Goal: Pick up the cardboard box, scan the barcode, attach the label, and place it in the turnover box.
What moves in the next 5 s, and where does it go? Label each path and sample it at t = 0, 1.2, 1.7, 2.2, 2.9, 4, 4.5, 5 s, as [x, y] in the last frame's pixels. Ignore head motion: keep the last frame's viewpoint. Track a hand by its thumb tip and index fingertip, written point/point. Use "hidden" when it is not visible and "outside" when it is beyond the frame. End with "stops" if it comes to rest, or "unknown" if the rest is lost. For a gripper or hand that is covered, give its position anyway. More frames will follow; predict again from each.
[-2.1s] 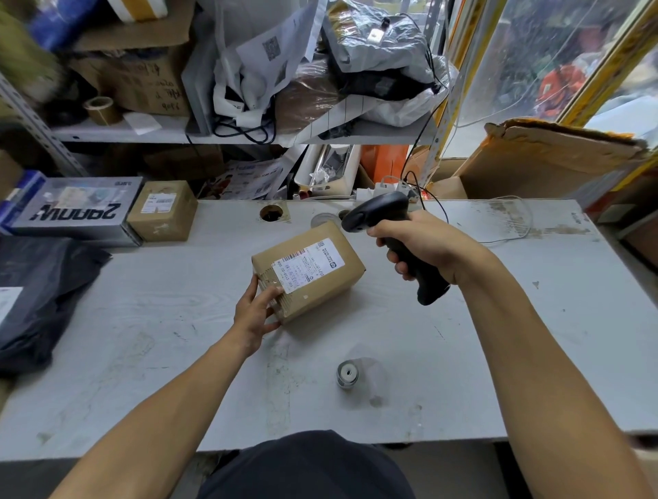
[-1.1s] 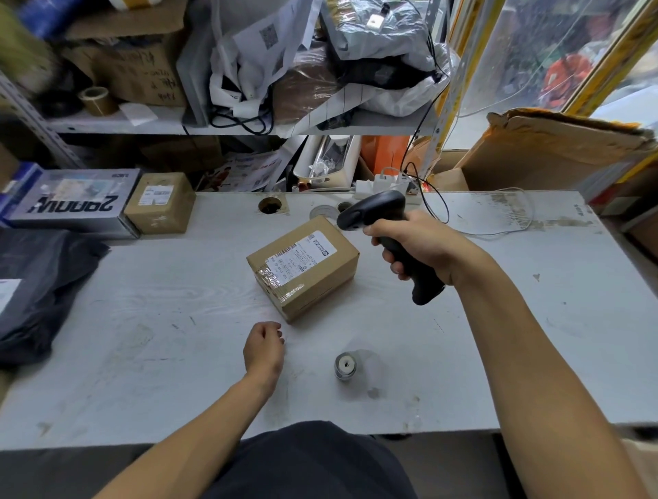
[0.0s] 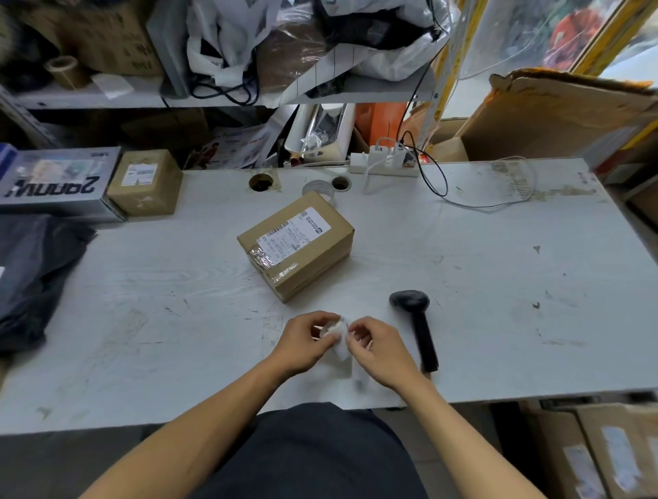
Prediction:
medium cardboard box with white shipping label: [297, 245] [297, 245] [297, 245] [297, 245] [297, 245] [291, 243] [338, 218] [600, 352]
white label roll with trailing backing paper: [334, 333] [336, 308] [342, 318] [339, 322] [319, 339] [323, 339] [323, 339] hidden
white sticker with black Chinese characters: hidden [338, 305] [345, 313] [342, 319] hidden [302, 254] [338, 241] [573, 370]
left hand: [337, 333]/[340, 318] [344, 323]/[331, 298] [332, 313]/[338, 312] [328, 317]/[330, 317] [291, 296]/[283, 311] [277, 268]/[252, 251] [307, 249]/[296, 212] [544, 355]/[549, 296]
right hand: [347, 337]/[348, 333] [351, 298]/[343, 297] [334, 311]/[337, 312] [327, 316]/[333, 319] [311, 338]/[343, 313] [306, 243]/[326, 205] [359, 235]/[390, 218] [625, 401]/outside

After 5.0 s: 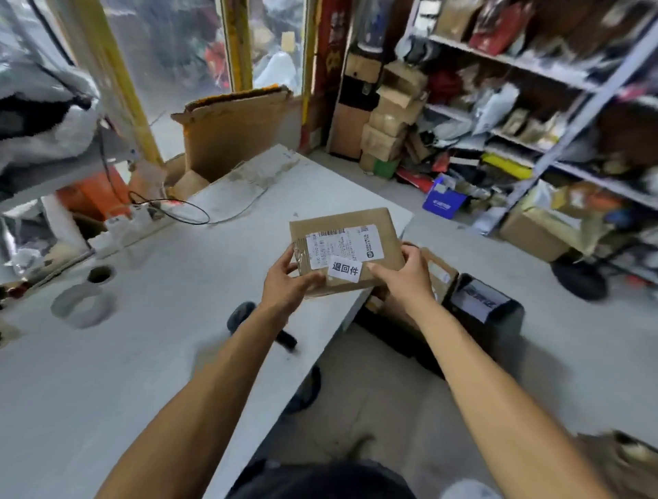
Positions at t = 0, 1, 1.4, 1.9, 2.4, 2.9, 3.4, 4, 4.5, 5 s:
medium cardboard box with white shipping label: [345, 250] [534, 286] [537, 273] [482, 294] [471, 298] stops
white sticker with black Chinese characters: [345, 270] [526, 289] [531, 276] [477, 297] [466, 302] [532, 254] hidden hidden hidden hidden
left hand: [323, 276]/[303, 241] [514, 279]/[499, 268] [517, 267]/[516, 259] [472, 298]/[468, 293] [470, 307]/[467, 304] [520, 249]/[516, 250] [466, 236]/[451, 231] [318, 406]/[288, 407] outside outside
right hand: [368, 264]/[395, 248] [562, 295]/[574, 302] [554, 289]/[564, 298] [488, 307]/[496, 309] [480, 308]/[490, 312] [543, 268]/[541, 271] [506, 224]/[497, 216] [333, 318]/[314, 308] [135, 449]/[111, 430] outside

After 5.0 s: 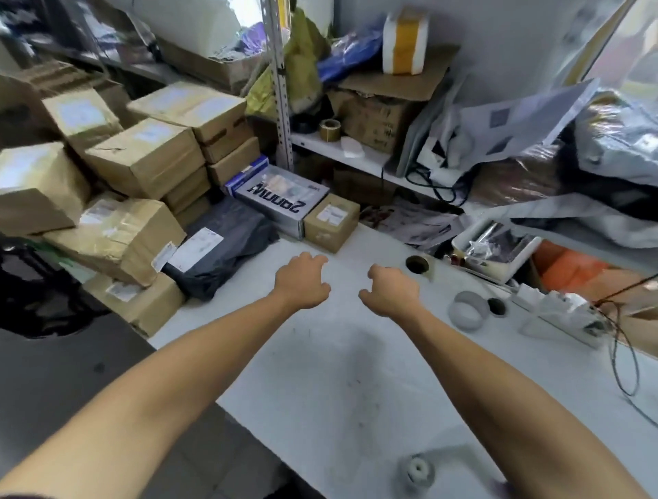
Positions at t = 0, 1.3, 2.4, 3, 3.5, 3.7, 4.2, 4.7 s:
small square cardboard box: [331, 221] [389, 316] [456, 365] [443, 348] [440, 346] [438, 346] [437, 347] [430, 348]
black handheld barcode scanner: hidden hidden outside [555, 407] [566, 397] [573, 394] [580, 394] [552, 436]
left hand: [328, 283]/[323, 256] [360, 310]/[386, 267] [446, 392]/[435, 346] [432, 373]/[419, 340] [430, 368]/[416, 339] [429, 367]/[416, 339] [428, 366]/[416, 339] [418, 355]/[403, 351]
right hand: [366, 288]/[373, 276] [409, 304]/[411, 310] outside [537, 402]/[531, 413] [550, 392]/[544, 404] [558, 390]/[548, 403] [566, 390]/[558, 405] [539, 422]/[539, 439]

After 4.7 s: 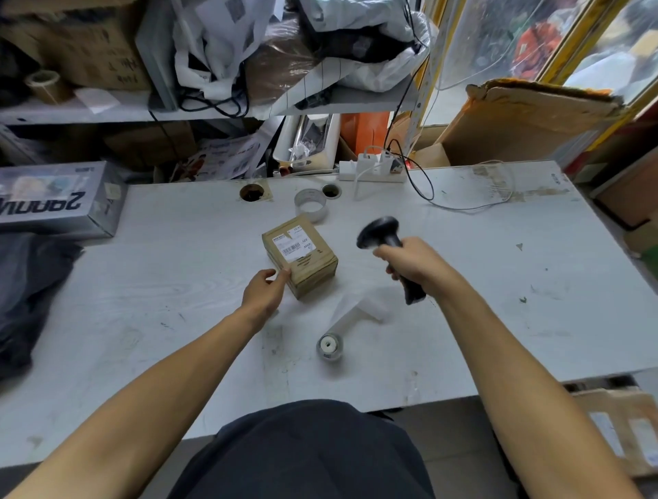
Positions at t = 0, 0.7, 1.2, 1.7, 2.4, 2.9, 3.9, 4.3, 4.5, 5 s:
small square cardboard box: [300, 255] [299, 254] [299, 254] [299, 254] [299, 254] [299, 254] [299, 254] [304, 255] [321, 250] [340, 244]
black handheld barcode scanner: [393, 254] [412, 309] stops
white label roll with trailing backing paper: [330, 347] [327, 343] [323, 342] [333, 328] [336, 319] [334, 321] [336, 339] stops
white sticker with black Chinese characters: hidden hidden hidden [339, 324] [337, 311] [330, 317] [302, 279] [311, 262] [327, 254] [351, 266]
left hand: [284, 265]/[275, 271] [318, 333]/[317, 337] [310, 317]/[313, 327] [328, 326]/[312, 309] [330, 317]/[331, 321] [310, 306]/[318, 321] [289, 271]/[286, 280] [285, 263]/[273, 253] [293, 260]/[280, 255] [321, 249]/[308, 233]
right hand: [376, 250]/[383, 261] [360, 333]/[366, 316] [322, 346]/[327, 332] [330, 322]/[328, 326] [332, 309]/[334, 310] [330, 315]/[335, 313] [305, 271]/[302, 257] [305, 265]/[315, 238] [306, 266]/[332, 237] [348, 267]/[376, 247]

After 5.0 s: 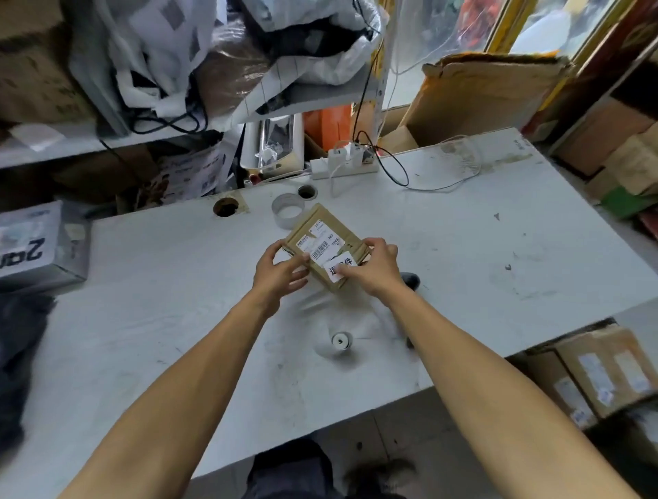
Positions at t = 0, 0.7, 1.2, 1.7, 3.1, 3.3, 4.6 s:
small square cardboard box: [326, 245] outside outside outside outside outside hidden
white sticker with black Chinese characters: [341, 266] outside outside outside outside outside hidden
left hand: [309, 256]/[292, 242] outside outside outside outside outside [500, 405]/[471, 379]
right hand: [339, 268]/[363, 243] outside outside outside outside outside [584, 356]/[569, 326]

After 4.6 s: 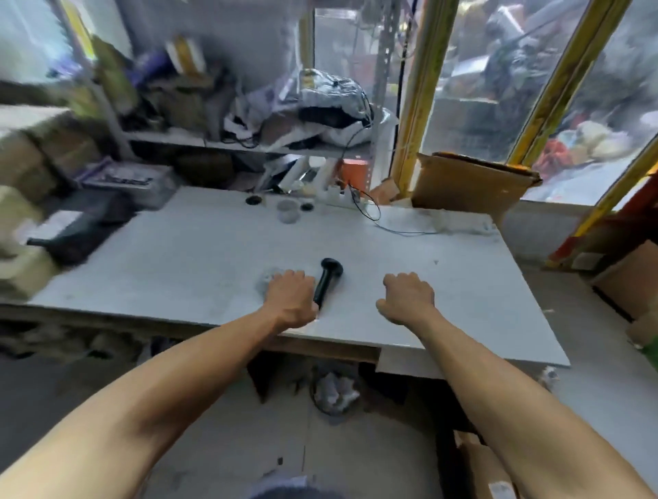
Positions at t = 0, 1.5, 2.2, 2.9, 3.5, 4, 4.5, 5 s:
worn taped cardboard box with red-marked label: [14, 219] outside [85, 192] [218, 216] [227, 214] [219, 214] [218, 219] [217, 226]
black handheld barcode scanner: [326, 280] [326, 280] [326, 280] [326, 280] [319, 266] [258, 186] [261, 186] [329, 272]
left hand: [313, 301]/[308, 287] outside [97, 221]/[120, 232] [212, 228]/[217, 225] [224, 227]/[225, 232] [217, 224]/[205, 230] [213, 223]/[202, 234] [215, 233]/[212, 256]
right hand: [381, 296]/[388, 284] [57, 218]/[67, 219] [139, 186]/[145, 214] [277, 210]/[290, 214] [311, 256]/[312, 268] [245, 178]/[246, 189] [248, 178]/[251, 190] [319, 259]/[322, 274]

